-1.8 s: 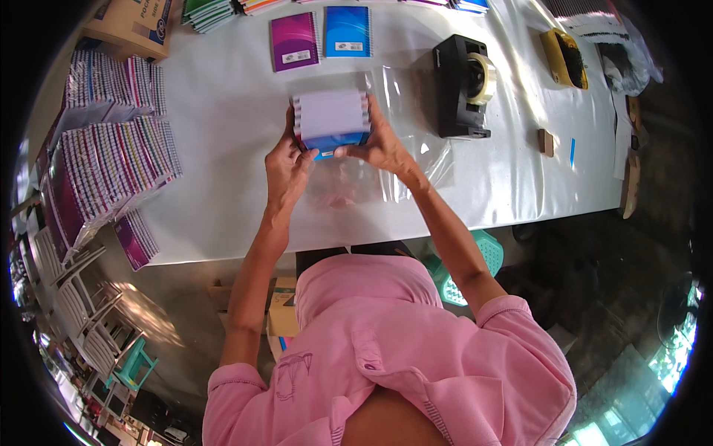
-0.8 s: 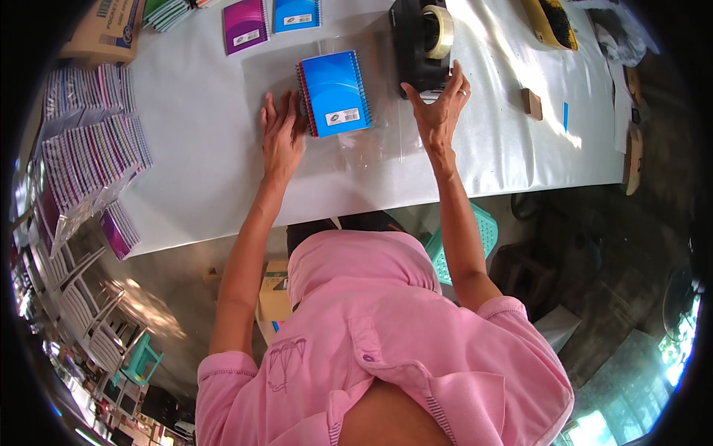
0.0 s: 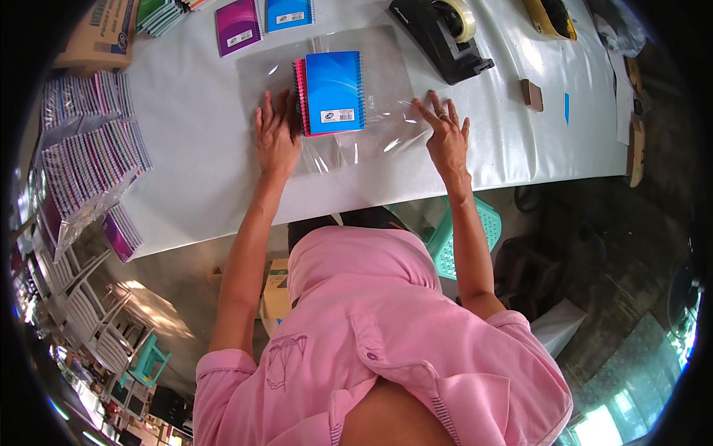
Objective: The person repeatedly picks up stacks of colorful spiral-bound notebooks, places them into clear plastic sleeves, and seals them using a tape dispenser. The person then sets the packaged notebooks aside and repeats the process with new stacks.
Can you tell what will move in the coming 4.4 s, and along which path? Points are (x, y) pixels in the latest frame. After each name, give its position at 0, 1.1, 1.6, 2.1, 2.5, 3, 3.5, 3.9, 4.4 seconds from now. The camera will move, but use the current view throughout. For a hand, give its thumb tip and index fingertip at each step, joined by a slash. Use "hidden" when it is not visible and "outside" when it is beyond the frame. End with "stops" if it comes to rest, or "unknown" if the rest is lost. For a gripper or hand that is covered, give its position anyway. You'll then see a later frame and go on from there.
stack of spiral notebooks with blue top cover: (331, 93) (331, 93) (318, 93) (324, 99) (323, 100) (318, 99) stops
clear plastic wrapping sheet: (379, 128) (372, 107) (333, 136) (334, 141) (329, 140) (317, 146) (285, 124) (281, 121) (301, 114)
left hand: (295, 118)/(294, 94) (290, 113)/(276, 87) (317, 97)/(281, 80) (319, 96)/(297, 78) (314, 97)/(292, 81) (263, 147)/(240, 126) (296, 170)/(271, 140) (267, 99)/(274, 70) (296, 99)/(319, 89)
right hand: (440, 131)/(417, 100) (393, 119)/(390, 113) (349, 136)/(335, 122) (281, 54)/(312, 57) (354, 198)/(337, 189) (317, 124)/(304, 110) (295, 133)/(306, 133) (302, 132)/(307, 132) (315, 128)/(313, 126)

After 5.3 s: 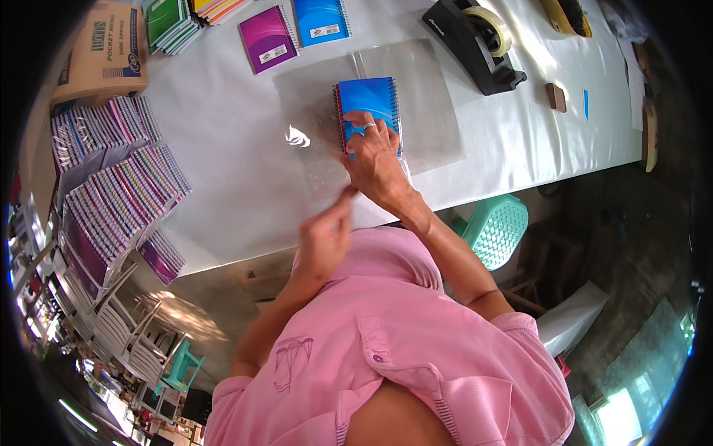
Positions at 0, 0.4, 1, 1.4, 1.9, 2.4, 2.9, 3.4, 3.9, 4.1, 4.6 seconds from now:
clear plastic wrapping sheet: (329, 145) (325, 151) (356, 144) (352, 141) (361, 132) (366, 132) (370, 131) (367, 129) (366, 129) (369, 129) (374, 136)
left hand: (344, 207)/(332, 175) (311, 192)/(292, 168) (357, 209)/(362, 189) (340, 123)/(378, 98) (355, 115)/(379, 111) (357, 111)/(382, 110) (351, 107)/(405, 66) (350, 106)/(413, 60) (346, 108)/(403, 53) (352, 109)/(405, 51) (367, 105)/(411, 54)
right hand: (341, 158)/(353, 153) (348, 154)/(357, 156) (345, 160)/(356, 159) (355, 157)/(361, 154) (379, 158)/(367, 146) (398, 157)/(365, 149) (408, 199)/(386, 189) (512, 69)/(507, 64) (526, 99)/(532, 94) (457, 104)/(464, 100) (366, 127)/(380, 116)

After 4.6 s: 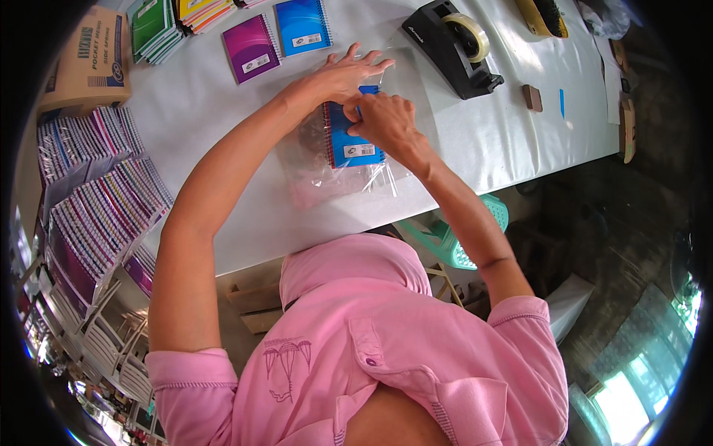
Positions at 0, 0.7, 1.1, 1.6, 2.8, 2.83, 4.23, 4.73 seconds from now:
stack of spiral notebooks with blue top cover: (354, 127) (352, 126) (346, 115) (344, 110) (347, 120) (349, 119) (350, 152) (333, 127)
clear plastic wrapping sheet: (356, 143) (352, 126) (346, 115) (344, 110) (347, 122) (350, 121) (359, 154) (333, 129)
left hand: (349, 112)/(393, 61) (336, 158)/(311, 104) (321, 149)/(307, 115) (326, 127)/(339, 105) (310, 144)/(351, 103) (310, 143)/(351, 103) (367, 158)/(408, 101) (304, 175)/(267, 78)
right hand: (349, 134)/(362, 122) (361, 158)/(387, 99) (373, 155)/(387, 108) (358, 130)/(365, 118) (493, 72)/(488, 74) (495, 73)/(487, 75) (316, 174)/(316, 168) (330, 163)/(350, 105)

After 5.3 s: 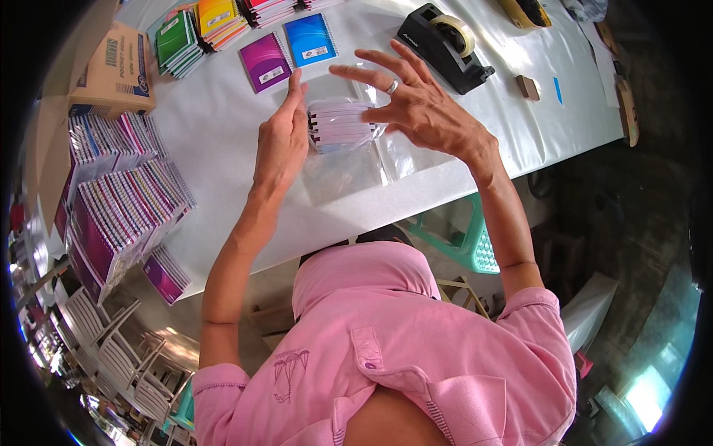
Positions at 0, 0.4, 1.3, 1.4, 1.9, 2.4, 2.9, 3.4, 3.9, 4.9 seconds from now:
left hand: (301, 102)/(295, 65) (307, 107)/(295, 64) (318, 152)/(330, 127) (323, 149)/(332, 125) (330, 122)/(333, 91) (323, 138)/(336, 112) (318, 145)/(350, 112) (308, 148)/(344, 113) (320, 142)/(353, 110) (322, 147)/(352, 113)
right hand: (384, 129)/(369, 122) (372, 96)/(368, 74) (361, 151)/(357, 124) (357, 147)/(353, 124) (348, 115)/(357, 94) (352, 120)/(341, 113) (499, 64)/(504, 62) (499, 80)/(491, 80) (502, 89)/(501, 92) (349, 144)/(349, 164)

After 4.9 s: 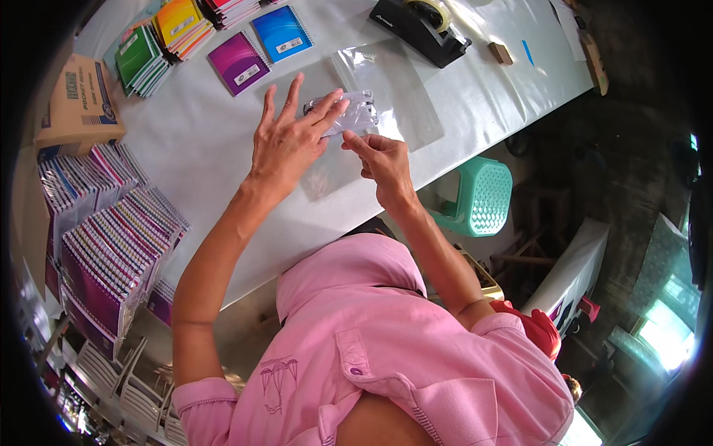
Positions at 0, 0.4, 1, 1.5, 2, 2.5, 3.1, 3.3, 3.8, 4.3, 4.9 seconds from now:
stack of spiral notebooks with blue top cover: (343, 114) (341, 108) (256, 249) (166, 317) (168, 310) (168, 310) (168, 310) (168, 310) (168, 310) (168, 310) hidden
clear plastic wrapping sheet: (345, 114) (344, 106) (256, 249) (166, 317) (168, 310) (168, 310) (168, 310) (168, 310) (168, 310) (168, 310) hidden
black tape dispenser: (420, 29) (420, 29) (420, 29) (420, 29) (420, 29) (464, 64) (474, 47) stops
purple spiral notebook: hidden hidden outside outside outside outside outside outside (260, 21) (242, 58) (267, 80)
pink spiral notebook: outside outside outside outside outside outside outside outside outside (267, 25) (243, 90)
red spiral notebook: outside outside outside outside outside outside outside outside outside outside (207, 36)
left hand: (316, 140)/(345, 99) (349, 117)/(348, 79) (259, 263)/(231, 251) (163, 336)/(150, 332) (353, 173)/(360, 139) unknown
right hand: (347, 131)/(347, 152) (345, 131)/(352, 140) (265, 246)/(259, 212) (183, 310)/(175, 288) (454, 69)/(492, 55) (467, 93)/(492, 87) outside outside outside outside/(246, 8) outside/(205, 7)

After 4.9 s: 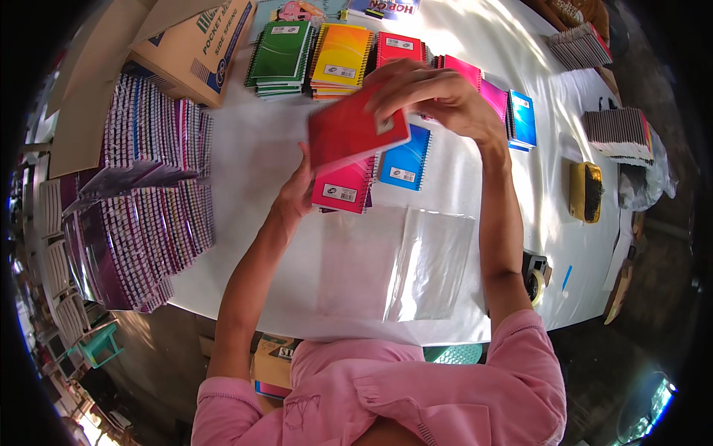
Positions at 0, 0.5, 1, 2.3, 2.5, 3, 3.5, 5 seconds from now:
purple spiral notebook: (367, 198) (275, 144) hidden hidden hidden hidden (344, 138) hidden
red spiral notebook: (356, 129) (313, 158) (307, 190) (348, 167) hidden hidden hidden hidden
yellow spiral notebook: (341, 55) (342, 50) (296, 146) (342, 144) hidden hidden hidden hidden
green spiral notebook: (281, 50) (281, 50) (282, 48) (279, 123) (281, 128) (293, 128) (351, 130) hidden
green spiral notebook: hidden hidden hidden (311, 150) (324, 179) (337, 193) hidden (373, 213)
yellow spiral notebook: hidden hidden (345, 49) (340, 54) (311, 131) (331, 148) (377, 125) hidden
red spiral notebook: (400, 50) (400, 50) (400, 50) (400, 50) (400, 50) (391, 77) (391, 177) (399, 302)
pink spiral notebook: (461, 74) (461, 74) (461, 74) (461, 74) (461, 74) (461, 74) (465, 86) (391, 234)
blue spiral notebook: (521, 118) (521, 118) (521, 118) (521, 118) (521, 118) (521, 118) (521, 118) (405, 255)
left hand: (309, 140)/(346, 141) (287, 147)/(306, 139) (264, 143)/(289, 137) (283, 138)/(312, 133) (281, 140)/(313, 130) (303, 142)/(320, 135) (355, 151)/(378, 151) (378, 262)/(399, 220)
right hand: (403, 105)/(381, 110) (358, 84)/(345, 64) (286, 78)/(277, 60) (356, 85)/(350, 74) (338, 159)/(332, 141) (416, 98)/(402, 84) (463, 100)/(482, 92) (418, 276)/(421, 222)

